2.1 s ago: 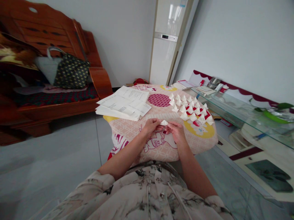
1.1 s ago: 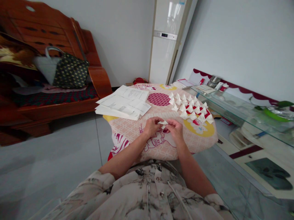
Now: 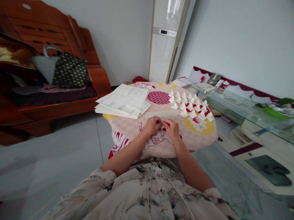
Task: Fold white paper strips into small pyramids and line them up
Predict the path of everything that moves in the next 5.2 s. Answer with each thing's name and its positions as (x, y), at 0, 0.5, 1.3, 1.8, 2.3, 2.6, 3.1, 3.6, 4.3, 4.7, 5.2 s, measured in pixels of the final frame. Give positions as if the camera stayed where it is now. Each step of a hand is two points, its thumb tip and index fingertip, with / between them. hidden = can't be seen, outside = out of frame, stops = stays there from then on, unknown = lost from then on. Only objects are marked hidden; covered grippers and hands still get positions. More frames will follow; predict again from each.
right hand: (164, 123)/(162, 126) (167, 123)/(165, 124) (167, 123)/(164, 124) (171, 124)/(168, 122) (164, 124)/(161, 124) (162, 125)/(160, 125) (162, 126)/(161, 127) (161, 126)/(161, 127) (162, 125)/(161, 127) stops

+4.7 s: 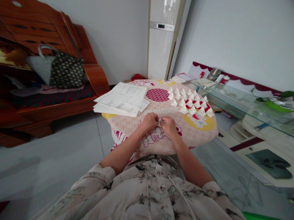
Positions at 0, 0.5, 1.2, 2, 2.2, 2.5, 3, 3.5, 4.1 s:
small folded white paper pyramid: (159, 122) (161, 122) (163, 122) stops
left hand: (155, 122)/(157, 121) (158, 122)/(159, 122) (158, 122)/(159, 123) (159, 120)/(160, 120) (159, 120)/(160, 120) (159, 119)/(160, 119) (160, 120)/(161, 120) (161, 126)/(163, 112) (157, 120)/(160, 116)
right hand: (162, 123)/(161, 124) (164, 123)/(161, 123) (167, 123)/(166, 123) (169, 122)/(166, 120) (168, 122)/(166, 121) (169, 120)/(169, 120) stops

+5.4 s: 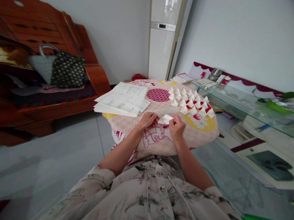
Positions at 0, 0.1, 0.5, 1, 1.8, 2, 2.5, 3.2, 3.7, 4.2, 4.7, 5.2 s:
small folded white paper pyramid: (166, 120) (166, 119) (166, 119) (165, 119) (165, 122) (166, 123) (164, 123) (166, 113) (167, 114) (187, 100) (203, 91) (202, 94)
left hand: (157, 115)/(159, 120) (157, 117)/(158, 122) (162, 124)/(160, 122) (158, 120)/(158, 124) (161, 114)/(159, 115) (161, 120)/(161, 115) (160, 119)/(162, 115) (159, 110)/(164, 107) (164, 110)/(166, 109) (161, 112)/(164, 109) (161, 111)/(163, 111) (161, 112)/(163, 112)
right hand: (173, 120)/(170, 117) (174, 120)/(171, 117) (174, 120)/(171, 116) (172, 121)/(169, 117) (172, 121)/(169, 119) (171, 121)/(169, 119) (170, 121)/(168, 120) (175, 112)/(171, 109) (173, 116)/(172, 118) (192, 101)/(190, 103) (206, 94)/(204, 95) (205, 95)/(203, 96)

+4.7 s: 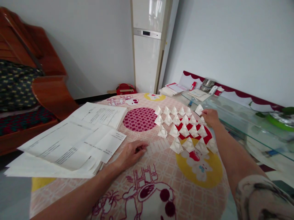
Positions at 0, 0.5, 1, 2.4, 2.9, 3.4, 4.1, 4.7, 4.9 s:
right hand: (203, 114)/(200, 115) (202, 114)/(199, 114) (201, 114)/(198, 115) (203, 120)/(205, 121) unknown

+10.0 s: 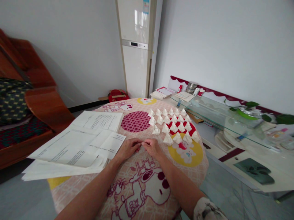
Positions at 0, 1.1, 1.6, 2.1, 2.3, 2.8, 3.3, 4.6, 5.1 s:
white printed paper strip: (112, 144) (112, 144) (112, 144) (107, 140) (123, 133) (134, 140) (137, 145) (140, 148) (140, 148)
left hand: (142, 144)/(143, 145) (140, 145)/(143, 146) (124, 146)/(126, 139) (117, 141)/(119, 142) (126, 143)/(128, 143) (135, 149)/(135, 151) (131, 143)/(131, 147) (129, 147)/(129, 146) (129, 144)/(133, 140)
right hand: (143, 144)/(145, 149) (143, 144)/(148, 149) (144, 144)/(148, 150) (144, 145)/(148, 150) (145, 143)/(146, 145) (143, 147)/(143, 150) (148, 142)/(147, 144) (148, 143)/(149, 145) (149, 142)/(150, 143)

